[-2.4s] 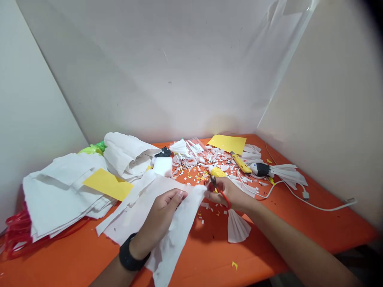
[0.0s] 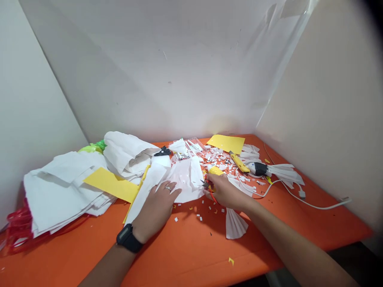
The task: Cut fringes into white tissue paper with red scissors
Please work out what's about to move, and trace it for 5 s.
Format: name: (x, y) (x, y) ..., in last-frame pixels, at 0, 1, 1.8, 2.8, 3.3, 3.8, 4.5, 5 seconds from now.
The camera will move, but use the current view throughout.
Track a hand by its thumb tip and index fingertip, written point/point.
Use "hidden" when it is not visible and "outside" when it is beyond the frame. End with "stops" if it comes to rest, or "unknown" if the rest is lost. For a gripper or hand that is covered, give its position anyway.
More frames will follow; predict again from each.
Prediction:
red-handled scissors: (210, 190) (208, 179) (205, 181) (204, 200) (207, 200) (207, 208) (202, 224) (214, 225)
white tissue paper sheet: (172, 179) (163, 186) (158, 183) (160, 185) (160, 186) (157, 188) (165, 192) (168, 194)
left hand: (165, 200)/(182, 193) (188, 207)/(196, 198) (174, 185)/(174, 187) (179, 204)/(187, 205) (181, 203)/(187, 202) (174, 185)/(172, 186) (184, 196)/(185, 208) (190, 219)/(191, 205)
right hand: (206, 191)/(209, 189) (204, 183)/(203, 180) (203, 189)/(201, 184) (203, 199)/(206, 217) (204, 196)/(205, 221) (205, 223)/(202, 218) (214, 231)/(200, 223) (231, 229)/(218, 222)

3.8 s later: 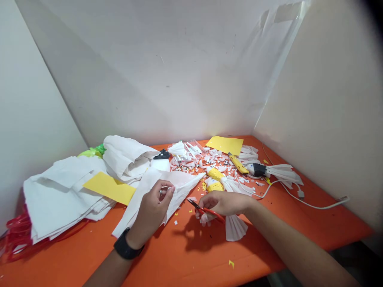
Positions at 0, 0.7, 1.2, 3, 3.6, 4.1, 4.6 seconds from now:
red-handled scissors: (205, 210) (202, 227) (216, 228) hidden (208, 214) stops
white tissue paper sheet: (157, 191) (164, 195) (168, 197) (164, 194) (161, 196) (211, 175) (174, 205)
left hand: (174, 188)/(172, 190) (184, 199)/(184, 211) (190, 222)/(191, 208) (188, 208)/(185, 197) (188, 211)/(194, 215) (191, 210)/(192, 194) unknown
right hand: (205, 226)/(201, 220) (214, 234)/(200, 226) (231, 231)/(218, 224) unknown

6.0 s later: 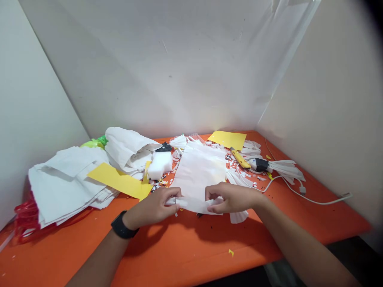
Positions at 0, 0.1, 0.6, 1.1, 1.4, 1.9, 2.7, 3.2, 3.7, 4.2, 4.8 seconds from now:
right hand: (211, 212)/(208, 206) (211, 206)/(212, 200) (218, 162)/(220, 158) (224, 180)/(221, 163) (229, 187)/(220, 168) (218, 197)/(218, 190) (220, 175)/(221, 175) (225, 190)/(221, 182) (228, 183)/(223, 180) (221, 172)/(219, 171) (220, 173)/(216, 173)

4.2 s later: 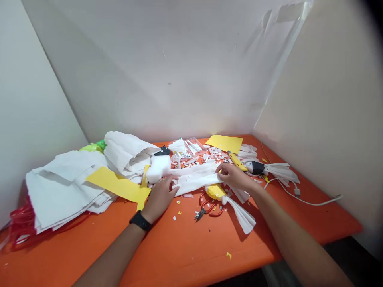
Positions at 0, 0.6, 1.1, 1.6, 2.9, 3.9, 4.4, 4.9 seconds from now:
white tissue paper sheet: (195, 177) (197, 182) (197, 179) (191, 182) (189, 184) (177, 184) (181, 179) (181, 173)
left hand: (178, 185)/(179, 182) (182, 186)/(185, 185) (182, 184)/(183, 186) (179, 188)/(183, 175) (180, 179)/(183, 177) (169, 175)/(174, 169) (159, 173)/(162, 170) (145, 170)/(145, 166)
right hand: (219, 175)/(217, 174) (218, 176)/(214, 176) (218, 179)/(214, 178) (201, 192)/(201, 180) (193, 177)/(193, 175) (197, 173)/(201, 161) (207, 166)/(209, 171) (224, 160)/(226, 164)

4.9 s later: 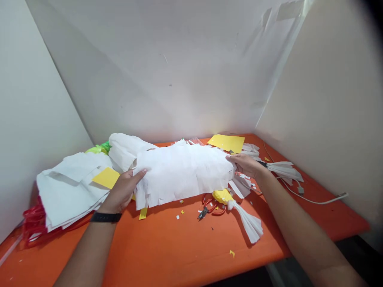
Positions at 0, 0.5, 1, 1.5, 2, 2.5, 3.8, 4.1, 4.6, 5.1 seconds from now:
white tissue paper sheet: (183, 173) (185, 175) (185, 178) (187, 178) (188, 178) (189, 178) (185, 183) (185, 182) (185, 182) (184, 173)
left hand: (149, 170)/(149, 167) (147, 171)/(147, 171) (148, 172)/(146, 173) (147, 175)/(145, 168) (142, 170)/(146, 174) (151, 179)/(149, 174) (155, 182)/(153, 176) (157, 184)/(155, 177) (153, 179)/(147, 173) (148, 171)/(143, 169)
right hand: (226, 159)/(227, 163) (227, 163)/(230, 163) (227, 163)/(228, 162) (228, 161)/(229, 159) (230, 156)/(234, 161) (230, 159)/(233, 159) (225, 161)/(222, 163) (222, 161)/(222, 166) (217, 164)/(216, 157) (226, 150)/(227, 156)

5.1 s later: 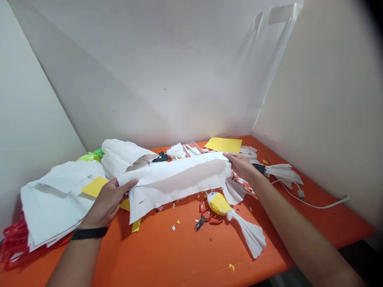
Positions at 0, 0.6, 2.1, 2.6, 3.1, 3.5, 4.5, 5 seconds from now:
white tissue paper sheet: (180, 180) (179, 182) (184, 182) (184, 183) (185, 192) (183, 194) (176, 198) (180, 225)
left hand: (141, 180)/(137, 176) (140, 181)/(137, 178) (145, 188)/(144, 183) (142, 193)/(141, 189) (162, 201)/(151, 209) (162, 204)/(172, 188) (176, 195)/(177, 204) (181, 194)/(178, 183)
right hand: (223, 154)/(224, 160) (222, 163)/(222, 164) (227, 162)/(226, 162) (230, 167)/(227, 166) (220, 175)/(224, 175) (200, 187)/(197, 179) (199, 182)/(196, 179) (178, 207)/(179, 196)

